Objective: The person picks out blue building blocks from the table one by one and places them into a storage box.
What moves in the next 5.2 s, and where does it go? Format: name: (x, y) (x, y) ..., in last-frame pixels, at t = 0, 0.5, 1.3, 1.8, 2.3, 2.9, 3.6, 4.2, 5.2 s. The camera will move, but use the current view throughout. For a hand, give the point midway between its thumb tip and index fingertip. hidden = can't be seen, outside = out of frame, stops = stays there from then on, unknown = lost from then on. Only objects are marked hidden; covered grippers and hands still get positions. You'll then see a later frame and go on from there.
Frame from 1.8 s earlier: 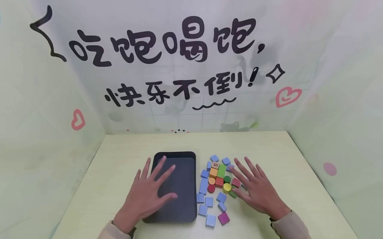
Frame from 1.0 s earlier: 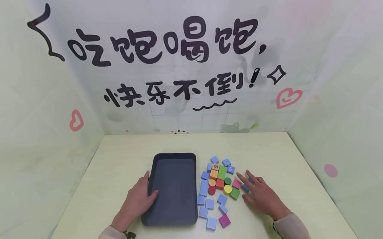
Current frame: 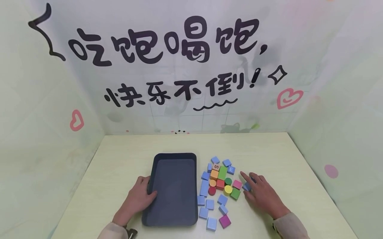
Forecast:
long blue rectangular block: (248, 185) (247, 186) (244, 183) hidden hidden hidden hidden hidden (181, 193)
right hand: (237, 182) (239, 186) (236, 184) (219, 178) (200, 177) (172, 186) (166, 199) (164, 200) (179, 180)

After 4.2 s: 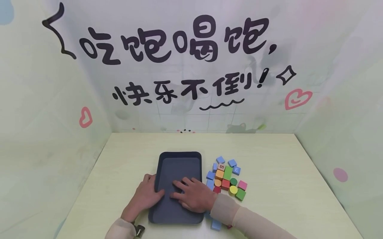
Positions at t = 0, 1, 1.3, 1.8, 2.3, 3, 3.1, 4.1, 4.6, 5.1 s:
right hand: (169, 198) (185, 179) (203, 169) (225, 166) (229, 169) (228, 171) (227, 171) (230, 171) (232, 168) (227, 166)

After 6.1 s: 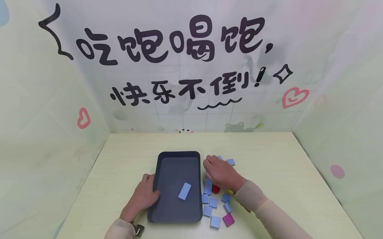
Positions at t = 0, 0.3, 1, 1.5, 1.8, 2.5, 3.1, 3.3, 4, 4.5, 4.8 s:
right hand: (202, 169) (193, 175) (181, 199) (180, 201) (179, 201) (181, 193) (198, 193) (202, 206) (203, 225) stops

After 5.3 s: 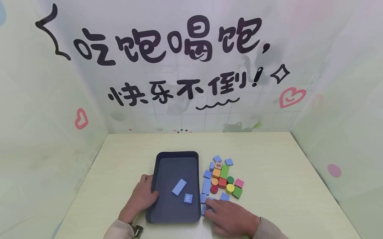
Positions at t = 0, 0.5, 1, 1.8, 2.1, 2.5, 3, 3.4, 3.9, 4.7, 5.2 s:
right hand: (202, 220) (199, 211) (188, 211) (170, 214) (169, 214) (170, 215) (173, 206) (187, 191) (199, 194) (199, 204) (199, 205)

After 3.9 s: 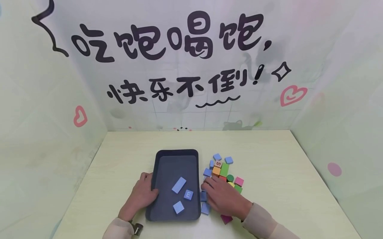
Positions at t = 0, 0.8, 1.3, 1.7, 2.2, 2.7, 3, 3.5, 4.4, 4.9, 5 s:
right hand: (198, 192) (198, 202) (199, 203) (201, 202) (200, 203) (201, 201) (201, 198) (195, 193) (179, 186) stops

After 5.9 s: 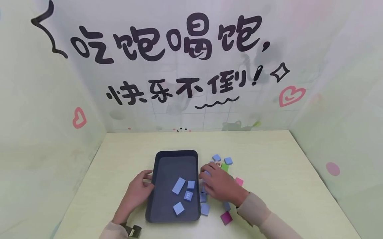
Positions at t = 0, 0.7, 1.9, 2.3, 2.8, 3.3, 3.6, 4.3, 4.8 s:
right hand: (196, 180) (216, 190) (213, 207) (213, 208) (213, 207) (213, 206) (212, 205) (207, 193) (198, 189)

